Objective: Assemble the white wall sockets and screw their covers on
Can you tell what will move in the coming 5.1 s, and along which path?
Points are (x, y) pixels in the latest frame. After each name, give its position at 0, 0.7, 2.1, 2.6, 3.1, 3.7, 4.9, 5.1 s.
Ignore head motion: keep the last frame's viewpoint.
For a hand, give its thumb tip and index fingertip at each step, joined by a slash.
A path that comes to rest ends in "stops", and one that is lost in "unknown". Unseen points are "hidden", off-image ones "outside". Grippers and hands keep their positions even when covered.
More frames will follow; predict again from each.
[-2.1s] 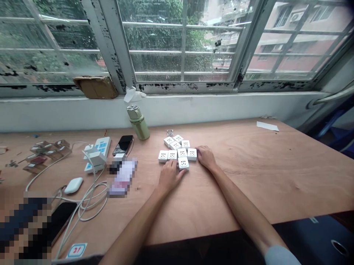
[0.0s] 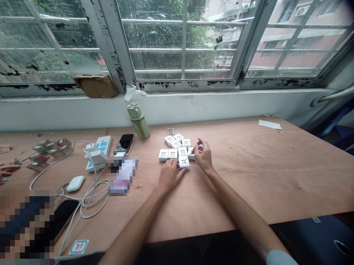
purple-handled screwdriver: (194, 150) (193, 150) hidden (183, 153) stops
right hand: (196, 144)/(197, 137) (195, 145)/(195, 137) (182, 150)/(181, 153) (183, 153)/(184, 154) (184, 152)/(185, 154) (183, 151)/(185, 155) (187, 154)/(182, 154) (185, 152)/(184, 154)

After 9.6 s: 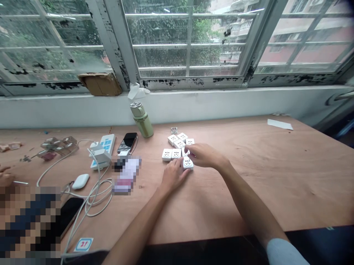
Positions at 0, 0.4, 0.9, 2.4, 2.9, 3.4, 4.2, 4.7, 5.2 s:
purple-handled screwdriver: (188, 152) (187, 151) (187, 151) (187, 152) (188, 152) (201, 153) (198, 161) (195, 156) (196, 158)
left hand: (189, 169)/(185, 159) (189, 169)/(185, 159) (189, 169)/(185, 159) (189, 169)/(185, 159) (189, 169)/(185, 159) (189, 169)/(185, 159) (188, 168)/(185, 159) (187, 169)/(184, 159) (182, 170)/(181, 173)
right hand: (192, 155)/(187, 156) (192, 155)/(188, 155) (190, 155)/(188, 156) (191, 155)/(188, 156) (190, 155)/(188, 156) (200, 154)/(200, 156) (200, 164)/(200, 168) (197, 161)/(197, 162) (194, 166)/(192, 160)

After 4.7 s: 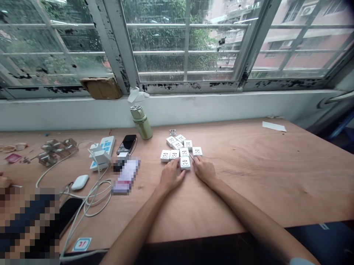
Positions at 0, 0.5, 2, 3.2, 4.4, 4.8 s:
purple-handled screwdriver: (193, 158) (193, 160) (193, 160) (193, 156) hidden (196, 165)
socket base with exposed terminals: (173, 132) (173, 132) (173, 132) (172, 130) (176, 166) (176, 166)
left hand: (185, 170)/(182, 160) (179, 171)/(178, 173) (181, 170)/(180, 172) (174, 130)/(170, 131) (179, 168)/(174, 169) (180, 170)/(175, 170)
right hand: (195, 162)/(195, 163) (192, 167)/(190, 162) (192, 168)/(190, 164) (185, 171)/(185, 172) (184, 163)/(183, 163) (178, 138)/(176, 136)

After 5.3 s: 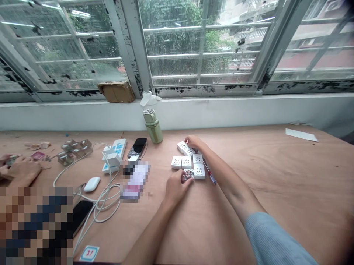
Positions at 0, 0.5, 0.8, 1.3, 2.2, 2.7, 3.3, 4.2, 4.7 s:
white socket cover: (189, 143) (193, 144) (195, 145) (195, 145) (197, 138) (190, 170) stops
white wall socket: (199, 172) (199, 172) (199, 172) (199, 172) (199, 172) (202, 169) (206, 165) stops
left hand: (192, 179)/(186, 178) (191, 178)/(186, 179) (192, 178)/(186, 179) (191, 178)/(186, 178) (191, 175)/(186, 177) (193, 177)/(187, 178) (189, 177)/(187, 178) (187, 173)/(188, 177) (187, 173)/(188, 177)
right hand: (189, 145)/(185, 143) (189, 142)/(189, 143) (208, 159)/(207, 160) (204, 166)/(203, 169) (196, 143)/(199, 141) (196, 172)/(195, 167) (194, 174)/(196, 168) (192, 178)/(191, 172) (193, 179)/(191, 173)

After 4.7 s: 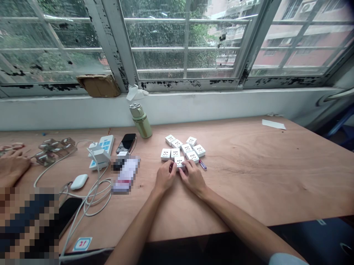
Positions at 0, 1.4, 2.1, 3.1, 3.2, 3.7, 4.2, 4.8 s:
right hand: (181, 169)/(180, 164) (184, 170)/(182, 166) (189, 167)/(187, 159) (198, 160)/(196, 159) (198, 160)/(196, 159) (198, 160)/(196, 160) (200, 161)/(198, 160) (194, 162)/(190, 161)

